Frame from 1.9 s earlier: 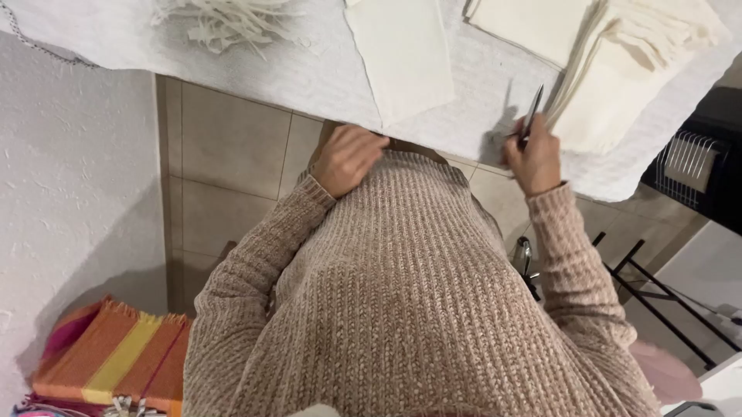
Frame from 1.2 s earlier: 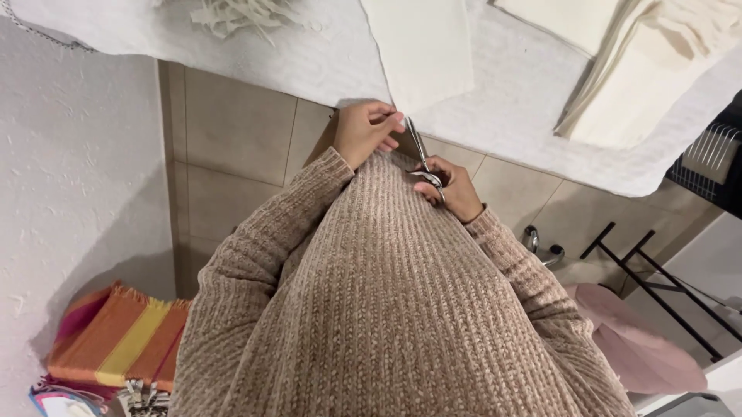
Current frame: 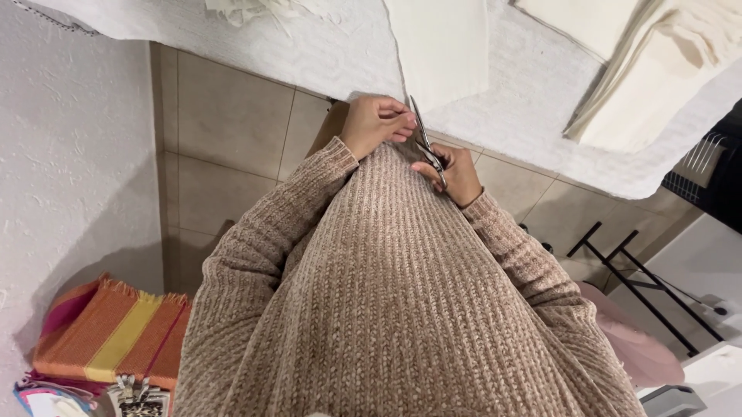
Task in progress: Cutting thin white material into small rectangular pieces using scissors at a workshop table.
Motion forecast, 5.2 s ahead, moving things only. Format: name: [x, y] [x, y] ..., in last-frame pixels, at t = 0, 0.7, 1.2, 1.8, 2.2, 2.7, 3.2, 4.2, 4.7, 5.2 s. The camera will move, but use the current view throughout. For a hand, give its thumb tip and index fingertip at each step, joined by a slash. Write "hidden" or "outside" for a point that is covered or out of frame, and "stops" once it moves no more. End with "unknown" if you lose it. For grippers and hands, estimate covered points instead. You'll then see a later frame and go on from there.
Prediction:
metal scissors: [427, 146] [424, 134] [419, 128] [417, 114] [417, 102] [418, 88] [415, 68] outside [511, 10] [499, 100]
cream fabric rectangle: [441, 46] [443, 47] [442, 47] [446, 48] [448, 45] [450, 40] [452, 42] [433, 52] [441, 38] [443, 94]
left hand: [409, 116]/[409, 112] [409, 122]/[411, 116] [408, 125]/[410, 117] [412, 129]/[412, 120] [410, 130]/[410, 121] [408, 134]/[410, 127] [412, 138]/[411, 131] [262, 14]/outside [427, 8]/outside [413, 118]/[425, 102]
right hand: [413, 166]/[425, 168] [409, 150]/[422, 156] [405, 143]/[417, 151] [403, 131]/[415, 143] [404, 122]/[417, 133] [405, 109]/[416, 121] [402, 90]/[415, 104] outside outside [507, 127]/[506, 91]

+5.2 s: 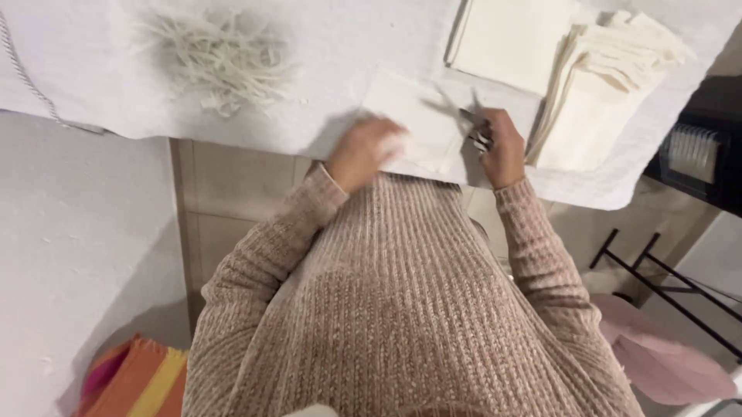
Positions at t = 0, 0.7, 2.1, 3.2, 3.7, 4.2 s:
metal scissors: [472, 119] [526, 119] [399, 147] [402, 139] [405, 134] [405, 126]
cream fabric rectangle: [417, 122] [440, 116] [438, 71] [445, 68] [447, 71] [452, 73]
left hand: [394, 147]/[401, 131] [407, 85]/[402, 73] [388, 113]/[388, 110] [390, 116]/[389, 114] [387, 122]/[389, 119] [388, 127]/[387, 122]
right hand: [485, 142]/[476, 111] [500, 113]/[522, 111] [388, 165]/[384, 158] [385, 151]/[395, 159] [386, 146]/[395, 154] [391, 132]/[398, 141]

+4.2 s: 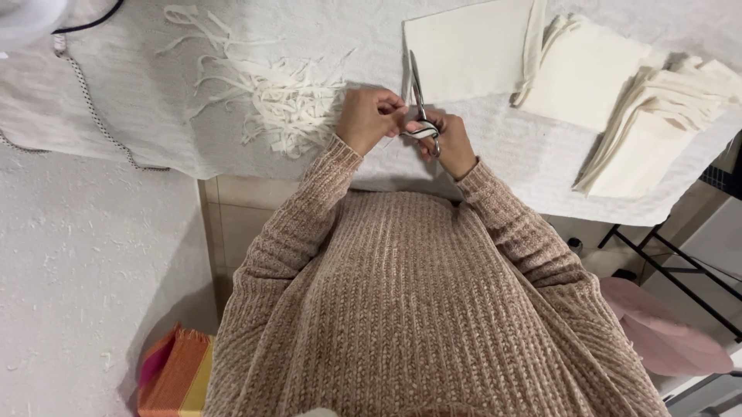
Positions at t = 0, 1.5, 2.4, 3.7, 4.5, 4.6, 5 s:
metal scissors: [421, 111] [424, 99] [426, 89] [459, 96] [479, 117] stops
cream fabric rectangle: [472, 51] [475, 47] [476, 47] [477, 45] [443, 25] [445, 9] outside
thin fabric strip: [403, 90] [408, 46] [411, 46] [402, 93] [402, 41] stops
left hand: [403, 112]/[402, 107] [410, 51]/[406, 51] [410, 63]/[410, 57] [397, 86]/[389, 89] [415, 10]/outside outside outside
right hand: [405, 118]/[414, 128] [406, 115]/[404, 109] [407, 108]/[406, 105] [430, 104]/[442, 101] [447, 28]/outside [465, 13]/outside outside

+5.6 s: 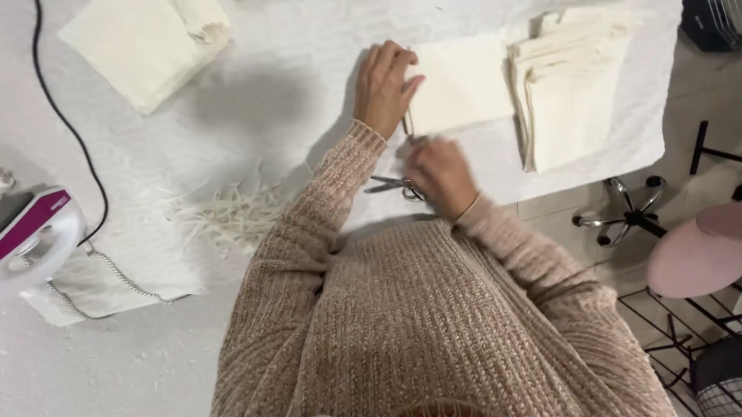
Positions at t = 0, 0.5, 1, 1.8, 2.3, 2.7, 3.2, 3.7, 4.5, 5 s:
metal scissors: [402, 184] [465, 180] [507, 189] [483, 221] [502, 220] [499, 239] [518, 227] [503, 229] [474, 231] [467, 203]
cream fabric rectangle: [460, 81] [455, 86] [450, 172] [438, 214] [470, 227] [465, 238] [440, 236] [420, 199] [410, 163] [375, 198]
left hand: [420, 72]/[415, 58] [416, 79]/[415, 87] [442, 153]/[434, 141] [331, 207]/[340, 193] [376, 217]/[369, 206] [392, 221]/[393, 199] [411, 245]/[406, 239] [371, 195]/[379, 197] [442, 228]/[441, 197] [347, 210]/[343, 201]
right hand: [398, 165]/[406, 165] [476, 180]/[477, 172] [512, 175]/[495, 184] [456, 225]/[466, 219] [468, 217]/[479, 215] [463, 232]/[463, 227] [482, 237]/[485, 228] [477, 209]/[481, 212] [476, 245]/[466, 246] [459, 200]/[458, 201]

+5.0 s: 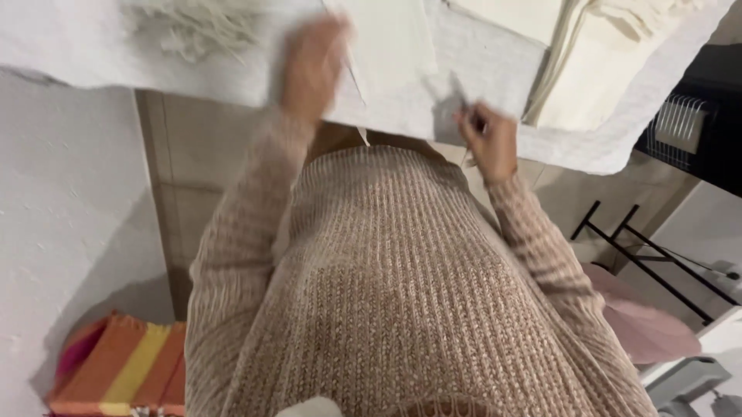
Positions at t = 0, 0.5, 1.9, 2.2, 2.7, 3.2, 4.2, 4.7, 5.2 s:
metal scissors: [473, 118] hidden [396, 161] [387, 145] [385, 142] [385, 135] [389, 109] [391, 105] [392, 96]
cream fabric rectangle: [388, 44] [361, 39] [434, 50] [438, 55] [439, 55] [440, 55] [445, 60] [444, 64] [446, 66]
left hand: [344, 46]/[348, 24] outside [373, 94]/[370, 93] [374, 96]/[372, 95] [374, 97]/[372, 98] [373, 99]/[372, 99] [374, 109]/[373, 106] [372, 114]/[371, 110] [370, 118]/[371, 115]
right hand: [461, 117]/[460, 118] outside [386, 183]/[391, 173] [370, 162]/[379, 158] [368, 155]/[381, 161] [367, 147]/[381, 157] [371, 115]/[380, 129] [370, 112]/[381, 126] [372, 104]/[382, 119]

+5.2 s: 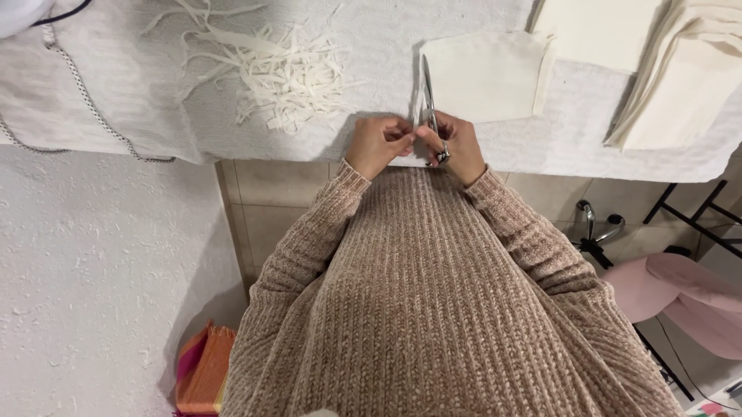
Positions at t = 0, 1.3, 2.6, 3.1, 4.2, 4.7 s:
metal scissors: [432, 116] [519, 103] [510, 21] [484, 77] [437, 169] [433, 158]
cream fabric rectangle: [487, 76] [482, 80] [454, 55] [437, 55] [450, 69] [450, 65]
thin fabric strip: [419, 98] [357, 105] hidden hidden hidden hidden
left hand: [410, 137]/[410, 133] [347, 137]/[343, 136] [420, 121]/[416, 116] [418, 124]/[418, 122] [419, 130]/[418, 129] [419, 134]/[419, 129]
right hand: [413, 127]/[423, 139] [511, 85]/[523, 76] outside [463, 75]/[477, 63] [418, 185]/[430, 185] [416, 173]/[426, 175]

